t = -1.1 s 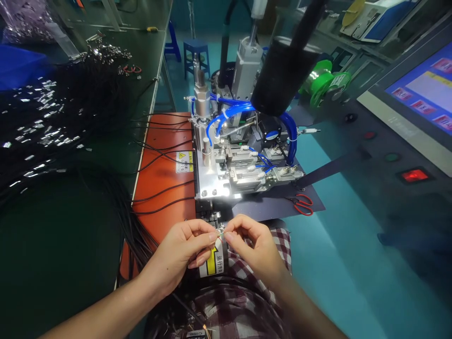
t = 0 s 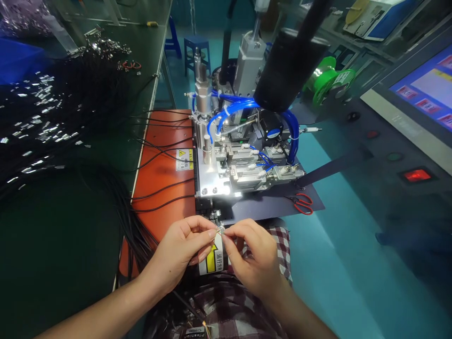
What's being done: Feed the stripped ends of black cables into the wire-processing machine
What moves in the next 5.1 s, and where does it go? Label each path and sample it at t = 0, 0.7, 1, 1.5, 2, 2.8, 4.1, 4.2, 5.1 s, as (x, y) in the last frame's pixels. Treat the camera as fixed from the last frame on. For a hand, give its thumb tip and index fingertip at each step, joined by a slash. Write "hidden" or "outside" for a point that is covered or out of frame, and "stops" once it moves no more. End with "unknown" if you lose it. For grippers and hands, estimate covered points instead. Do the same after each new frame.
right hand: (228, 238)/(225, 240) (227, 236)/(226, 243) (229, 232)/(229, 240) (227, 230)/(225, 232) (224, 232)/(226, 240) (224, 229)/(224, 238) (227, 235)/(224, 232) (227, 235)/(225, 237) (232, 229)/(229, 232)

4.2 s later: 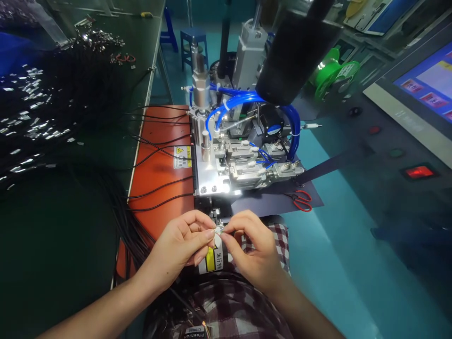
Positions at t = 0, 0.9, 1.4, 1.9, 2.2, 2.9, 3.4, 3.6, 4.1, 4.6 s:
black cable with stripped end: (216, 230) (219, 232) (220, 235) (221, 245) (224, 247) (218, 238) stops
left hand: (217, 227)/(216, 230) (220, 234)/(217, 237) (223, 235)/(219, 238) (225, 247)/(221, 248) (226, 245)/(222, 254) (221, 235)/(219, 241) (219, 233)/(217, 239) stops
right hand: (227, 235)/(225, 237) (232, 228)/(229, 232) (226, 233)/(227, 239) (224, 237)/(226, 242) (227, 241)/(229, 247) (221, 237)/(224, 242) stops

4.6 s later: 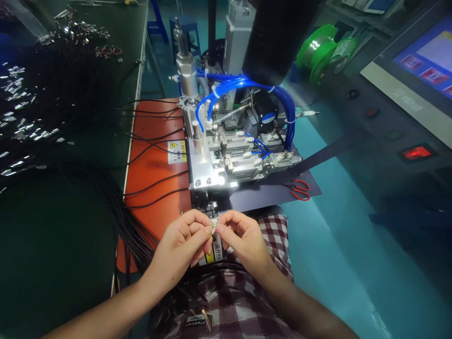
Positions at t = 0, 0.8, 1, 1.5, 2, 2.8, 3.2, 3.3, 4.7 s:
black cable with stripped end: (213, 227) (212, 227) (213, 226) (213, 226) (217, 228) (210, 204) stops
left hand: (216, 224)/(213, 230) (214, 223)/(213, 228) (213, 223)/(212, 228) (215, 223)/(214, 229) (217, 229)/(217, 229) (200, 211)/(209, 209) (199, 211)/(212, 205) stops
right hand: (215, 227)/(219, 231) (215, 225)/(217, 230) (215, 226)/(218, 231) (218, 224)/(215, 225) (220, 223)/(223, 232) (220, 200)/(223, 208) (220, 200)/(223, 207) (219, 200)/(222, 207) (223, 202)/(222, 207)

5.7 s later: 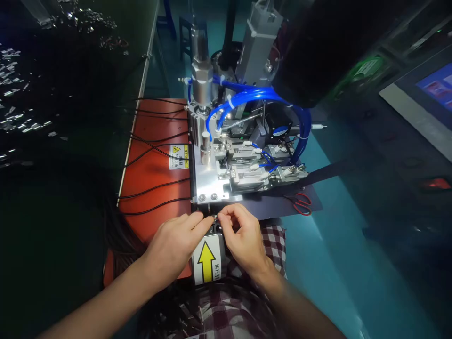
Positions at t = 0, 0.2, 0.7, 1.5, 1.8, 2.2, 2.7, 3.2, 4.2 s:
black cable with stripped end: (214, 218) (213, 218) (214, 219) (212, 218) (210, 217) (211, 217) (211, 217) (209, 219) (195, 225)
left hand: (201, 229)/(211, 223) (201, 230)/(211, 222) (200, 229)/(212, 222) (197, 226)/(208, 224) (197, 227)/(207, 225) (193, 226)/(207, 221) (194, 226)/(207, 220) (184, 237)/(202, 219) (170, 253)/(185, 226)

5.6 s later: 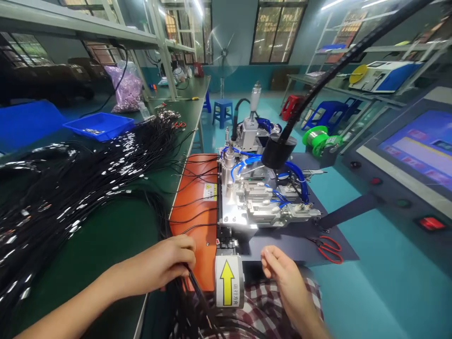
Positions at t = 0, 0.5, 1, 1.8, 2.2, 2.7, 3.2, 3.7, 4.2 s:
black cable with stripped end: (194, 281) (217, 255) (247, 257) (243, 255) (244, 255) (243, 259) (243, 253) stops
left hand: (186, 268)/(188, 281) (206, 251)/(207, 254) (252, 262)/(257, 265) (247, 250)/(244, 257) (248, 251)/(244, 262) (246, 258)/(245, 268) (249, 255)/(244, 260) (248, 257)/(244, 262) (243, 262)/(245, 265)
right hand: (263, 248)/(265, 263) (245, 273)/(242, 265) (252, 264)/(252, 261) (245, 247)/(248, 258) (249, 255)/(246, 257) (251, 257)/(247, 260) (252, 253)/(254, 257) (249, 253)/(248, 260) (254, 258)/(254, 269)

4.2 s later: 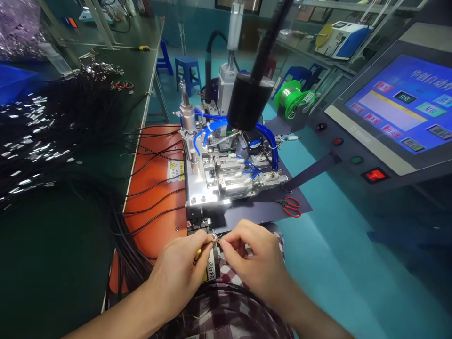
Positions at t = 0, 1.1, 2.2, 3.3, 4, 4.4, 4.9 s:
left hand: (214, 248)/(217, 249) (214, 236)/(208, 239) (211, 234)/(209, 243) (215, 241)/(210, 248) stops
right hand: (225, 240)/(226, 252) (212, 242)/(217, 250) (211, 242)/(213, 252) (216, 239)/(218, 246) stops

